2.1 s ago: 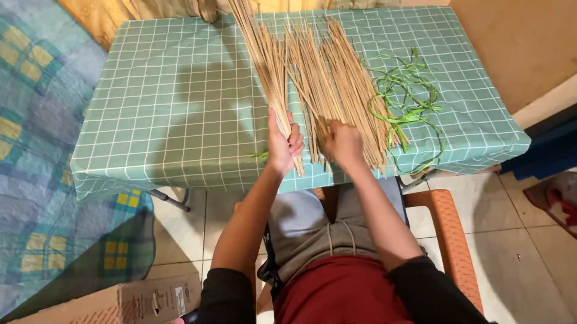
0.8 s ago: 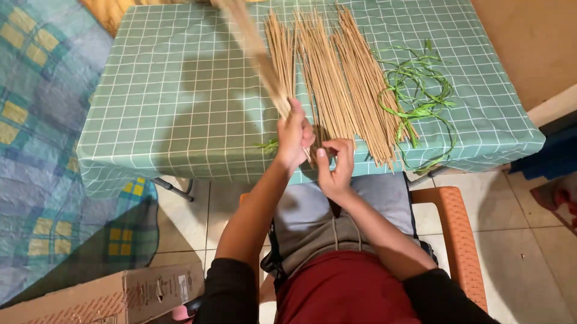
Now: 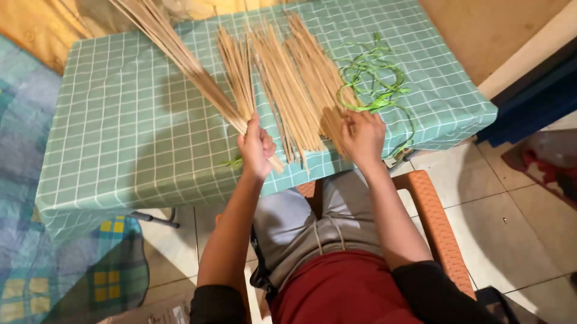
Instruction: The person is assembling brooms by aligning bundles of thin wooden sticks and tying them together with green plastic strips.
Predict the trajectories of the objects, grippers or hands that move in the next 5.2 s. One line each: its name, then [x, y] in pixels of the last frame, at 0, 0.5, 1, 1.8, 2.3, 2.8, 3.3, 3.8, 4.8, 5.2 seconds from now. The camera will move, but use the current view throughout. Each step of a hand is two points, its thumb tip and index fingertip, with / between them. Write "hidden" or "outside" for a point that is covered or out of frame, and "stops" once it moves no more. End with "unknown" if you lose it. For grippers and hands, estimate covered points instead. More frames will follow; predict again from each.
bundle of thin wooden sticks: [200, 79] [215, 83] [226, 94] [229, 94] [228, 86] [217, 74] [224, 75] [197, 85] [195, 121] [192, 127]
left hand: [253, 113]/[258, 138] [260, 114]/[261, 136] [260, 113]/[262, 136] [260, 112]/[269, 126] [274, 116]/[269, 130] [272, 118]/[264, 131] [273, 115]/[271, 133] [254, 113]/[264, 139] [288, 126]/[295, 126] [281, 128]/[291, 129]
right hand: [343, 123]/[344, 117] [324, 139]/[328, 138] [365, 109]/[362, 109] [283, 162]/[281, 157] [287, 164]/[284, 164] [283, 166]/[281, 164] [284, 163]/[284, 161] [309, 162]/[295, 156] [300, 145]/[291, 136] [335, 120]/[337, 114]

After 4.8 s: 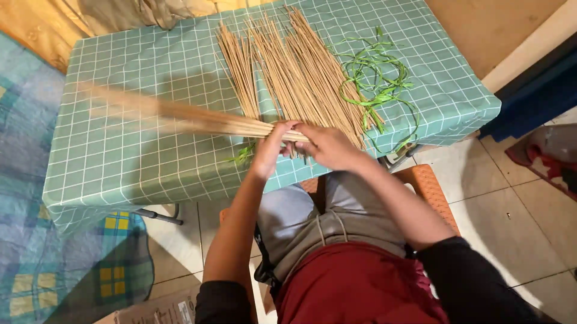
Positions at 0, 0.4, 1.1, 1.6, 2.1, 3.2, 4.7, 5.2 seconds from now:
bundle of thin wooden sticks: [198, 119] [195, 125] [200, 124] [193, 123] [190, 124] [201, 130] [167, 132] [198, 148]
green plastic strip: [380, 88] [380, 88] [382, 85] [360, 53] [354, 61] [340, 81] [313, 126] [315, 132]
tangle of green plastic strips: [379, 77] [379, 77] [379, 77] [374, 85] [374, 84] [367, 77] [362, 80] [362, 80]
single thin wooden stick: hidden hidden hidden [322, 10] [295, 79] stops
left hand: [291, 123]/[297, 123] [283, 125]/[293, 126] [281, 123]/[293, 127] [286, 125]/[297, 127] [288, 123]/[300, 124] [288, 125]/[304, 128] [286, 119]/[283, 105] [290, 119]/[300, 119]
right hand: [303, 142]/[293, 132] [337, 116]/[339, 110] [356, 113]/[359, 107] [355, 38]/[350, 35] [353, 60]/[349, 58] [338, 79]/[336, 72] [319, 130]/[313, 130] [326, 156]/[318, 161]

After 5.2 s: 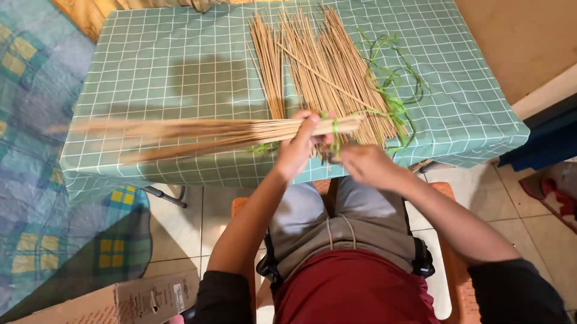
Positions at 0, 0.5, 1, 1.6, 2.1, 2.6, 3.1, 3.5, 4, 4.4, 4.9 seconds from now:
bundle of thin wooden sticks: [221, 133] [222, 122] [253, 120] [219, 166] [221, 136] [192, 172] [236, 139] [237, 130] [222, 123] [200, 158] [219, 142]
green plastic strip: [338, 133] [345, 138] [346, 148] [324, 149] [334, 166] [321, 143] [330, 123] [337, 142] [340, 152] [326, 123] [322, 126]
left hand: [317, 116]/[327, 118] [330, 134]/[340, 133] [336, 143]/[344, 142] [317, 142]/[317, 138] [325, 163]/[327, 160] [315, 135]/[314, 131] [312, 119]/[319, 115] [322, 134]/[327, 132] [329, 146]/[334, 148] [305, 120]/[311, 113] [293, 118]/[306, 118]
right hand: [345, 159]/[337, 163] [353, 122]/[348, 119] [354, 131]/[349, 126] [335, 162]/[335, 159] [353, 141]/[344, 142] [333, 158]/[331, 157] [348, 139]/[343, 135] [362, 128]/[356, 127] [352, 141]/[347, 131] [333, 150]/[329, 149] [342, 137]/[332, 133]

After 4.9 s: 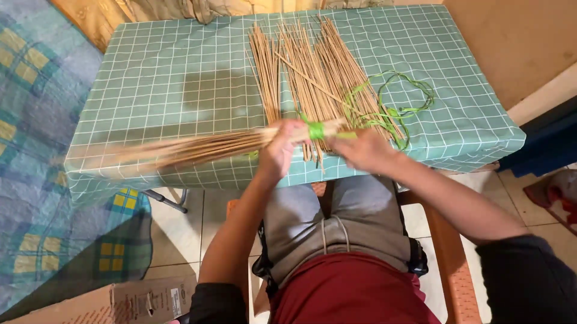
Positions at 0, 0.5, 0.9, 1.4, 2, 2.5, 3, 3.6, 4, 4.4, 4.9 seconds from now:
bundle of thin wooden sticks: [216, 146] [227, 130] [209, 130] [219, 127] [207, 138] [187, 165] [177, 155] [177, 152] [171, 163] [170, 156] [167, 160]
green plastic strip: [316, 131] [317, 144] [324, 147] [325, 150] [333, 154] [316, 123] [304, 129] [307, 127] [304, 132] stops
left hand: [288, 123]/[301, 123] [289, 130]/[302, 137] [307, 136]/[313, 137] [307, 135]/[313, 143] [313, 139]/[322, 144] [303, 120]/[313, 120] [293, 119]/[293, 110] [301, 127]/[298, 119] [305, 133]/[305, 124] [302, 127]/[306, 123] [301, 131]/[305, 128]
right hand: [336, 142]/[326, 137] [331, 132]/[326, 128] [337, 108]/[331, 104] [329, 106]/[315, 104] [334, 118]/[328, 115] [324, 126]/[323, 129] [311, 121]/[308, 119] [308, 134]/[317, 122] [311, 134]/[309, 130] [309, 138]/[305, 133] [309, 141]/[307, 134]

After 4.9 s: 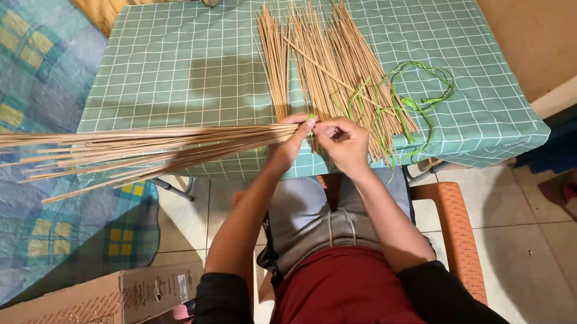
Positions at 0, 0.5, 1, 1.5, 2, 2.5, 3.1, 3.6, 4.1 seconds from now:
bundle of thin wooden sticks: [171, 148] [172, 164] [167, 118] [179, 90] [238, 69] [281, 66] [293, 72] stops
green plastic strip: [311, 124] [326, 132] [315, 137] [313, 134] [306, 149] [306, 127] [296, 125] stops
left hand: [310, 121]/[314, 118] [328, 132]/[326, 129] [315, 127]/[314, 128] [305, 117]/[301, 119] [306, 124]/[300, 121] [285, 101]/[287, 102] [267, 106]/[273, 104] [264, 111]/[267, 110] [263, 113]/[269, 110]
right hand: [318, 131]/[317, 124] [326, 134]/[326, 122] [323, 134]/[327, 141] [323, 138]/[326, 147] [307, 161]/[312, 146] [302, 133]/[304, 114] [336, 108]/[340, 108] [399, 92]/[398, 92] unknown

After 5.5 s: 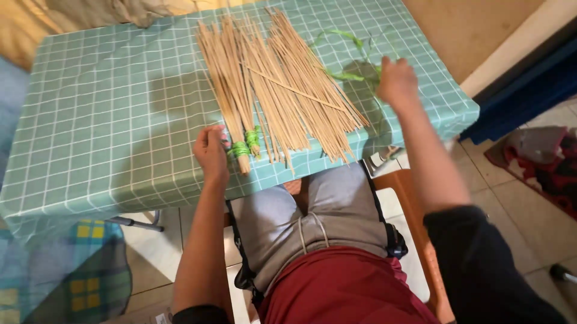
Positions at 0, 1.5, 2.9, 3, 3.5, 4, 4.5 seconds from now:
tangle of green plastic strips: [362, 68] [353, 86] stops
single thin wooden stick: [296, 90] [228, 110] hidden hidden hidden hidden hidden
small bunch of thin wooden sticks: hidden hidden [256, 73] [252, 75] [230, 83] [232, 82] [226, 84]
left hand: [216, 131]/[221, 130] [243, 126]/[254, 125] [262, 95]/[277, 94] [258, 97]/[271, 94] [233, 108]/[246, 103] [240, 105]/[249, 103] [245, 105]/[256, 119]
right hand: [390, 79]/[386, 66] [276, 145]/[274, 145] [291, 137]/[286, 125] [284, 140]/[281, 132] [298, 140]/[300, 130] [311, 126]/[313, 108] [258, 151]/[254, 137]

